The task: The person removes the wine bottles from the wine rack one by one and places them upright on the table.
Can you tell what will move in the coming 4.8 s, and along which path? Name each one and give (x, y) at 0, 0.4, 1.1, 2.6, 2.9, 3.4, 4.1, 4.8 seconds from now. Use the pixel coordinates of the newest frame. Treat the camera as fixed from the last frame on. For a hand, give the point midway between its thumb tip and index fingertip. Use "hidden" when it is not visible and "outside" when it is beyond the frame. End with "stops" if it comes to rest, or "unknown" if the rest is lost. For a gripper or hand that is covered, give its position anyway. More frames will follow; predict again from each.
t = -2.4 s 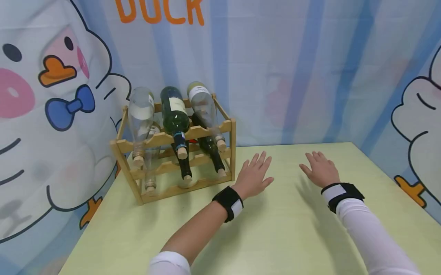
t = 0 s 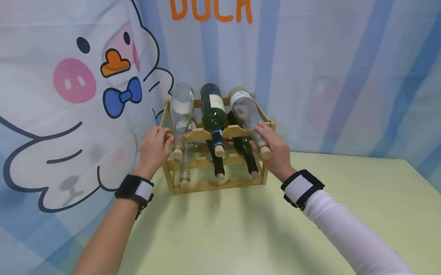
clear glass bottle with cork: (247, 114) (252, 120) (269, 145) (312, 158) (307, 159) (303, 158) stops
left hand: (176, 135) (175, 134) (257, 147) (306, 154) (304, 154) (300, 154) (269, 150) (170, 131)
right hand: (250, 135) (254, 142) (270, 174) (308, 124) (305, 126) (301, 124) (300, 126) (299, 128)

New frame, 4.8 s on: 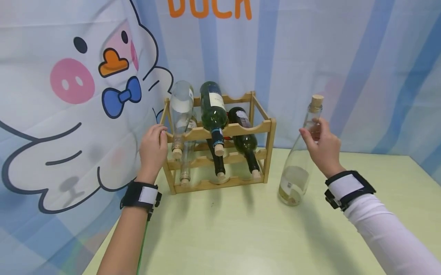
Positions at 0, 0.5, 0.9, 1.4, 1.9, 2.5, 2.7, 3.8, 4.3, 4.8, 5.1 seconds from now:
green wine bottle with blue neck band: (214, 113) (214, 113) (214, 113) (214, 113) (214, 113) (214, 114) (214, 115) (216, 128) (220, 143) (236, 168) (278, 200)
left hand: (170, 130) (170, 131) (170, 131) (169, 132) (169, 132) (169, 132) (169, 132) (170, 132) (188, 144) (234, 165) (278, 190)
right hand: (300, 126) (299, 127) (310, 122) (256, 126) (224, 132) (212, 134) (209, 136) (211, 156) (216, 173) (235, 199) (281, 185)

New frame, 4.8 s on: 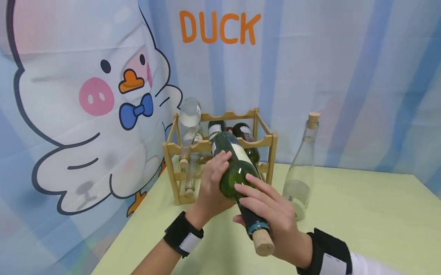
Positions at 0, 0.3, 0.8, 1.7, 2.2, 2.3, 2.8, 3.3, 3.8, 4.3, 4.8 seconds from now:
green wine bottle with blue neck band: (238, 174) (275, 204) (334, 204) (340, 195) (339, 193) (339, 193) (335, 193) (335, 192) (338, 190) stops
left hand: (236, 173) (276, 197) (330, 194) (332, 187) (328, 186) (326, 183) (177, 135) (177, 142) (177, 144) (177, 143) (171, 141)
right hand: (235, 202) (277, 188) (328, 161) (339, 154) (339, 153) (339, 153) (338, 154) (339, 154) (319, 138) (210, 139) (187, 149)

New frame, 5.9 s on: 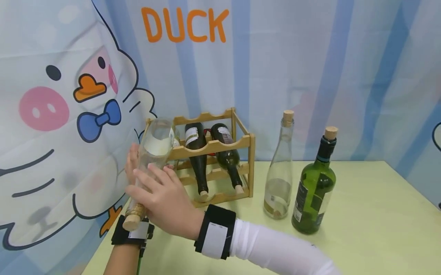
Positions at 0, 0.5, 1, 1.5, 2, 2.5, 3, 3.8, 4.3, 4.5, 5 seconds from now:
clear glass bottle with cork: (152, 159) (153, 178) (232, 159) (272, 178) (278, 175) (279, 168) (278, 168) (277, 169) (277, 169) (277, 169) (280, 167)
right hand: (142, 190) (139, 185) (222, 145) (266, 153) (274, 149) (276, 143) (276, 144) (276, 145) (276, 146) (276, 146) (237, 164)

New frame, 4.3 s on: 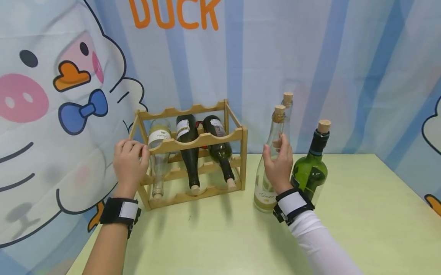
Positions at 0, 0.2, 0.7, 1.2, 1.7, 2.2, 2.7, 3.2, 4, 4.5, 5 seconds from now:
clear glass bottle with cork: (269, 163) (269, 163) (278, 127) stops
dark olive wine bottle: (220, 147) (220, 147) (220, 147) (219, 149) (222, 151) (224, 161) (234, 186) (266, 188) (264, 180) (263, 172) (263, 172)
left hand: (150, 146) (150, 145) (150, 146) (150, 146) (151, 146) (165, 150) (232, 180) (265, 184) (263, 173) (261, 165) (260, 165)
right hand: (269, 140) (269, 139) (229, 158) (221, 163) (222, 167) (222, 181) (229, 197) (261, 158) (263, 146) (262, 140) (262, 140)

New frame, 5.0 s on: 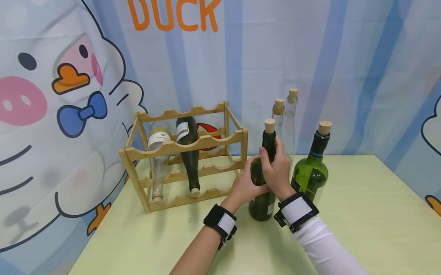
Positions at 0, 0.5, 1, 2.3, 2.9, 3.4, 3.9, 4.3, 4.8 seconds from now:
dark tapered wine bottle: (189, 150) (189, 150) (189, 150) (189, 150) (189, 150) (189, 151) (190, 156) (191, 159) (191, 167)
left hand: (261, 167) (242, 156) (151, 140) (148, 150) (148, 151) (148, 151) (148, 151) (150, 153) (152, 156)
right hand: (263, 141) (263, 141) (263, 141) (222, 164) (195, 175) (192, 176) (192, 185) (191, 179) (190, 190)

